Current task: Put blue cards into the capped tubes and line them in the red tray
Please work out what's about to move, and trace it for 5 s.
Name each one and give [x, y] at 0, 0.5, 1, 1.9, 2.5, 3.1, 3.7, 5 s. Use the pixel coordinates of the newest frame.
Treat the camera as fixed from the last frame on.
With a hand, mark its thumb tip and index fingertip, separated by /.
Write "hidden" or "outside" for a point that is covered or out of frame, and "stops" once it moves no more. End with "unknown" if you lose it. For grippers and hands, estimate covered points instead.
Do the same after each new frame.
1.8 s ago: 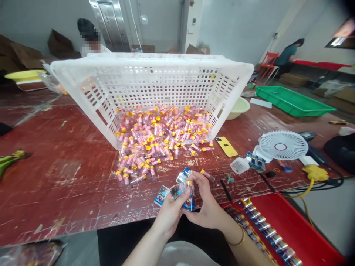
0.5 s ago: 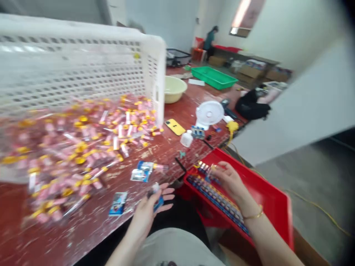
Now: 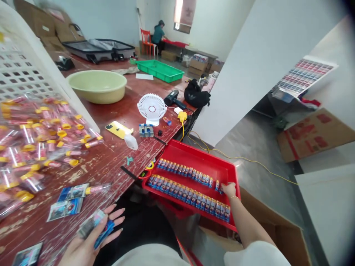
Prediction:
stack of blue cards: [97, 228] [96, 235] outside outside outside outside outside outside
yellow-capped tube: [98, 190] [98, 190] [98, 190] [100, 250] [98, 250] outside outside [107, 252]
left hand: [110, 216]/[113, 207] [108, 222]/[112, 210] [86, 262]/[102, 245] outside outside outside outside outside
right hand: [223, 181]/[225, 181] [218, 181]/[220, 181] [173, 176]/[174, 170] outside outside outside outside outside/[108, 243]

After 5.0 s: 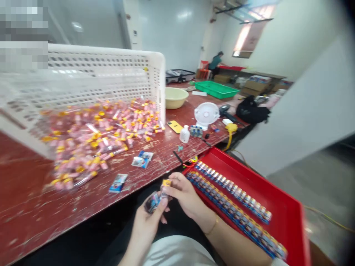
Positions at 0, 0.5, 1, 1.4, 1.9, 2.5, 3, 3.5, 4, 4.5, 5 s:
white plastic basket: [89, 92] [89, 92] [89, 92] [89, 92] [89, 92] [97, 99] [97, 101] [94, 102] [84, 100] stops
stack of blue cards: [152, 202] [161, 201] [157, 204] [82, 219] [17, 178] [36, 166] [38, 174] [37, 180] [18, 190] [97, 226] [121, 228]
small pile of blue cards: [143, 159] [143, 159] [143, 159] [143, 159] [143, 159] [143, 159] [143, 159] [143, 159] [137, 164] [143, 161] [143, 161]
yellow-capped tube: hidden hidden hidden hidden hidden hidden hidden hidden hidden [128, 168] [132, 196]
left hand: [167, 198]/[166, 195] [174, 196]/[170, 188] [166, 198]/[164, 195] [84, 207]/[95, 202] [9, 171]/[22, 168] [36, 159]/[44, 160] [37, 166]/[46, 169] [35, 172]/[45, 172] [17, 181]/[28, 180] [106, 211]/[115, 214] [138, 229]/[133, 229]

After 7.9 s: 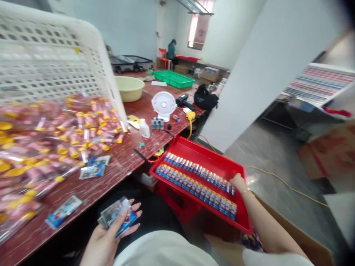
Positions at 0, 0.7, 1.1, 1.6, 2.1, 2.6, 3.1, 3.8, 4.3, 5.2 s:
stack of blue cards: [118, 215] outside outside outside outside outside outside [105, 217] [119, 210] [100, 219]
yellow-capped tube: hidden hidden hidden outside outside outside [65, 248] [156, 180] [234, 186] [220, 190]
left hand: [130, 208]/[131, 201] outside outside [50, 262]/[61, 253] [25, 258]/[49, 244] outside/[61, 254] [70, 248]/[78, 237] [110, 201]/[116, 203] [129, 199]/[132, 196] [106, 208]/[117, 202]

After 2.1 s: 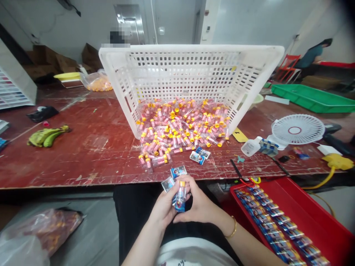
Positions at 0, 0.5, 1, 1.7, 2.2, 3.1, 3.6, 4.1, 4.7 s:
stack of blue cards: [169, 185] [182, 196] [193, 195] [217, 197] [227, 201] [213, 195] [198, 199] [168, 194] [162, 195]
yellow-capped tube: [181, 195] [199, 200] [213, 199] [318, 219] outside outside hidden hidden hidden
left hand: [180, 182]/[183, 182] [202, 202]/[198, 198] [213, 202]/[207, 196] [226, 189]/[223, 192] [237, 199]/[234, 197] [224, 191]/[221, 191] [207, 195]/[207, 192] [176, 188]/[178, 189] [174, 193]/[171, 189]
right hand: [177, 219]/[179, 182] [195, 214]/[199, 193] [204, 214]/[212, 193] [290, 204]/[287, 205] outside [291, 179]/[292, 179] unknown

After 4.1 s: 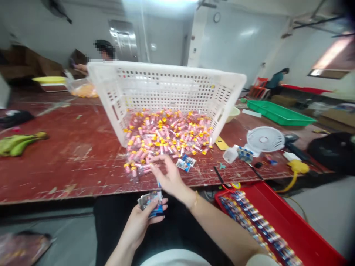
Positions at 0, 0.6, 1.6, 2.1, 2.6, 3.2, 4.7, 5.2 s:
stack of blue cards: [151, 203] [146, 204] [162, 204] [164, 188] [168, 200] [176, 200] [163, 200] [161, 199]
yellow-capped tube: hidden [164, 175] [176, 189] [175, 196] [182, 195] [190, 194] hidden hidden
left hand: [160, 196]/[162, 197] [156, 201]/[155, 198] [178, 203]/[176, 202] [176, 183]/[181, 186] [183, 198]/[184, 199] [191, 202]/[190, 200] [172, 197]/[173, 199] [172, 195]/[172, 198]
right hand: [154, 173]/[151, 164] [165, 174]/[169, 165] [176, 185]/[181, 180] [168, 219]/[175, 186] [178, 213]/[184, 189] [196, 191]/[196, 191] [167, 160]/[163, 160] [171, 167]/[168, 165]

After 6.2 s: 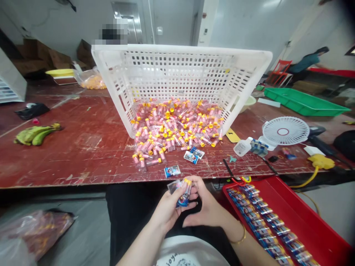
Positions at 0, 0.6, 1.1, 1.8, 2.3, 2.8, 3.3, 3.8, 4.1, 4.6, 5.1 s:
stack of blue cards: [175, 188] [180, 194] [191, 197] [188, 194] [161, 193] [168, 190] [168, 184] [173, 188] [192, 189] [191, 188] [188, 188]
yellow-capped tube: [185, 191] [195, 191] [253, 189] hidden hidden hidden hidden hidden hidden hidden hidden
yellow-capped tube: hidden hidden hidden hidden [162, 153] [179, 174] [179, 191] [188, 188] [208, 187] hidden hidden
left hand: [188, 184]/[192, 187] [195, 194]/[195, 195] [198, 192]/[202, 190] [197, 189]/[197, 189] [173, 189]/[172, 191] [180, 191]/[176, 187] [181, 180]/[184, 181] [190, 189]/[189, 185] [201, 186]/[204, 187] [202, 184]/[203, 184] [193, 184]/[193, 181]
right hand: [183, 216]/[185, 183] [189, 208]/[197, 185] [256, 181]/[257, 183] [263, 184]/[265, 183] [162, 158]/[161, 151] [180, 178]/[183, 168] [174, 213]/[180, 180] [183, 203]/[189, 181] [220, 182]/[220, 182] unknown

